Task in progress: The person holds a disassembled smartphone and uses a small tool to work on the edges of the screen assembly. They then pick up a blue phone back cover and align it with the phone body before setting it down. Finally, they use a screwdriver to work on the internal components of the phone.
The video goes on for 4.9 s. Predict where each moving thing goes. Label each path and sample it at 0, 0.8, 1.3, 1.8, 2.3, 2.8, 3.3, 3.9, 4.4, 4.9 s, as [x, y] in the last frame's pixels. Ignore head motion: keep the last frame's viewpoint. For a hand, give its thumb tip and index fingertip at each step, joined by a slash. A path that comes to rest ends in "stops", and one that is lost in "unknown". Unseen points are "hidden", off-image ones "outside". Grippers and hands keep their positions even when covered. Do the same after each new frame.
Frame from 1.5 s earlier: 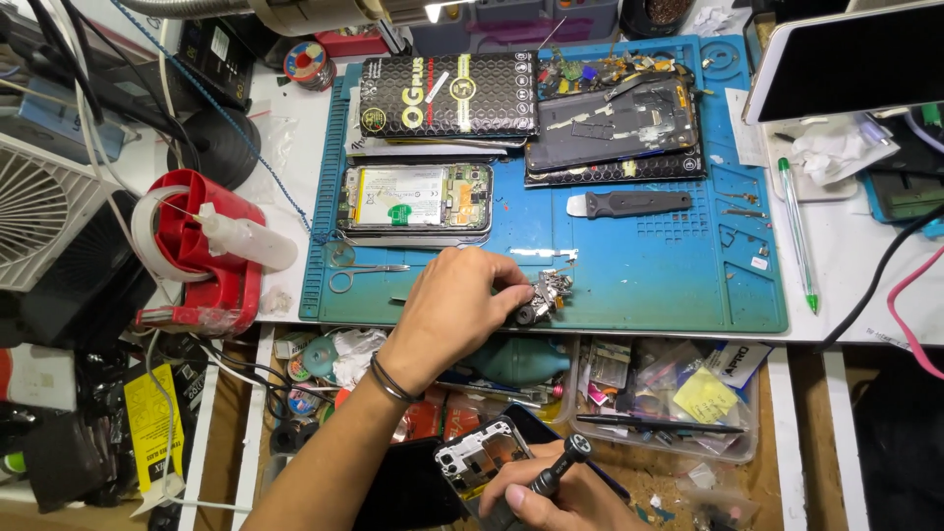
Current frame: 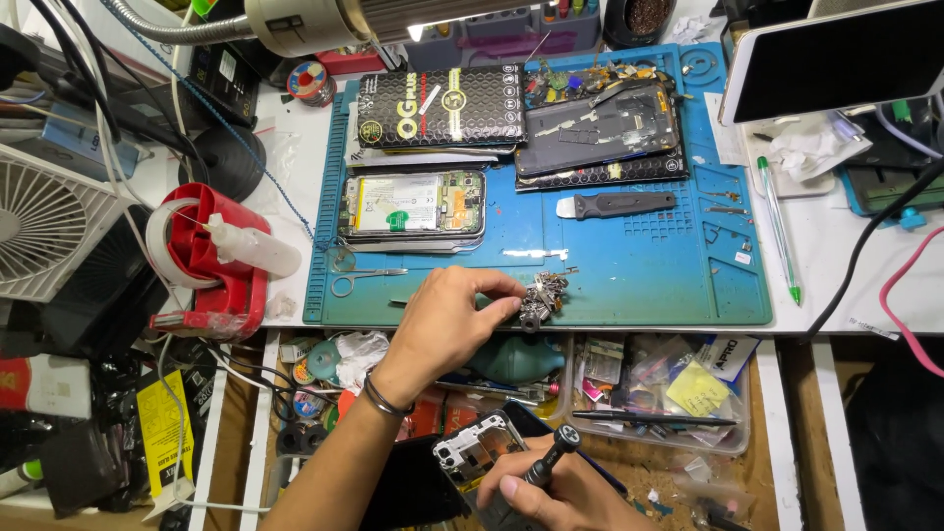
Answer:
left hand: [517, 301]/[523, 299] [525, 291]/[521, 290] [523, 281]/[521, 294] [524, 277]/[518, 300] [525, 274]/[514, 293] [538, 279]/[530, 284] [533, 268]/[534, 289] [458, 247]/[455, 266] [449, 270]/[441, 272] [450, 292]/[454, 280]

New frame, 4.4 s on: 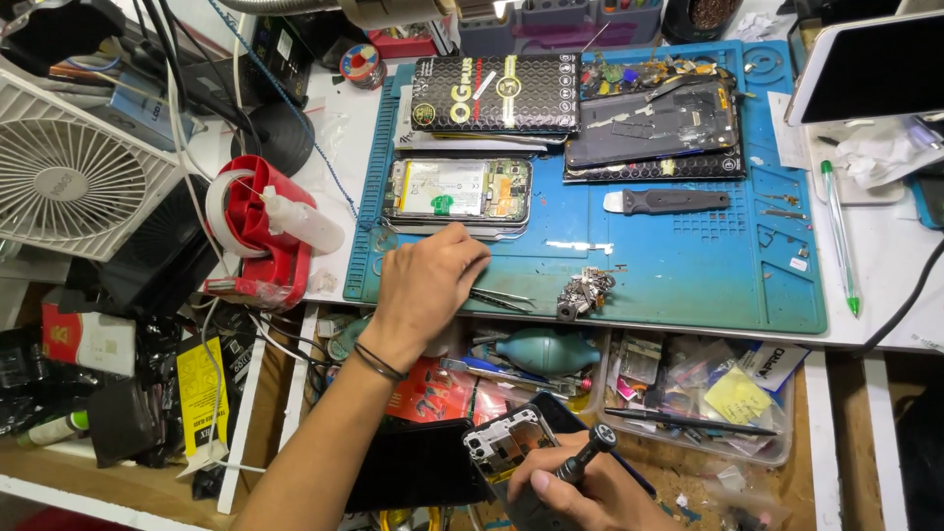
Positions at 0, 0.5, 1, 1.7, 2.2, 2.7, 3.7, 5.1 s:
disassembled smartphone body: [528, 472] [530, 474] [539, 481] [551, 476] [587, 401] [601, 395] [647, 381] [645, 353]
black precision screwdriver: [574, 465] [572, 461] [565, 454] [576, 447] [661, 386] [674, 381] [730, 375] [741, 364]
magnet covered in screws and metal bits: [586, 294] [586, 294] [588, 287] [793, 294] stops
left hand: [489, 258]/[481, 259] [493, 278]/[497, 268] [587, 302]/[551, 298] [810, 259]/[831, 193] [458, 434]/[465, 455] [573, 401]/[594, 376] [562, 240]/[554, 231] [589, 254]/[593, 251]
right hand: [533, 462]/[511, 503] [539, 468]/[516, 498] [535, 474]/[516, 499] [545, 461]/[525, 484] [624, 387]/[586, 394] [639, 380]/[595, 366] [719, 364]/[700, 389] [728, 356]/[684, 354]

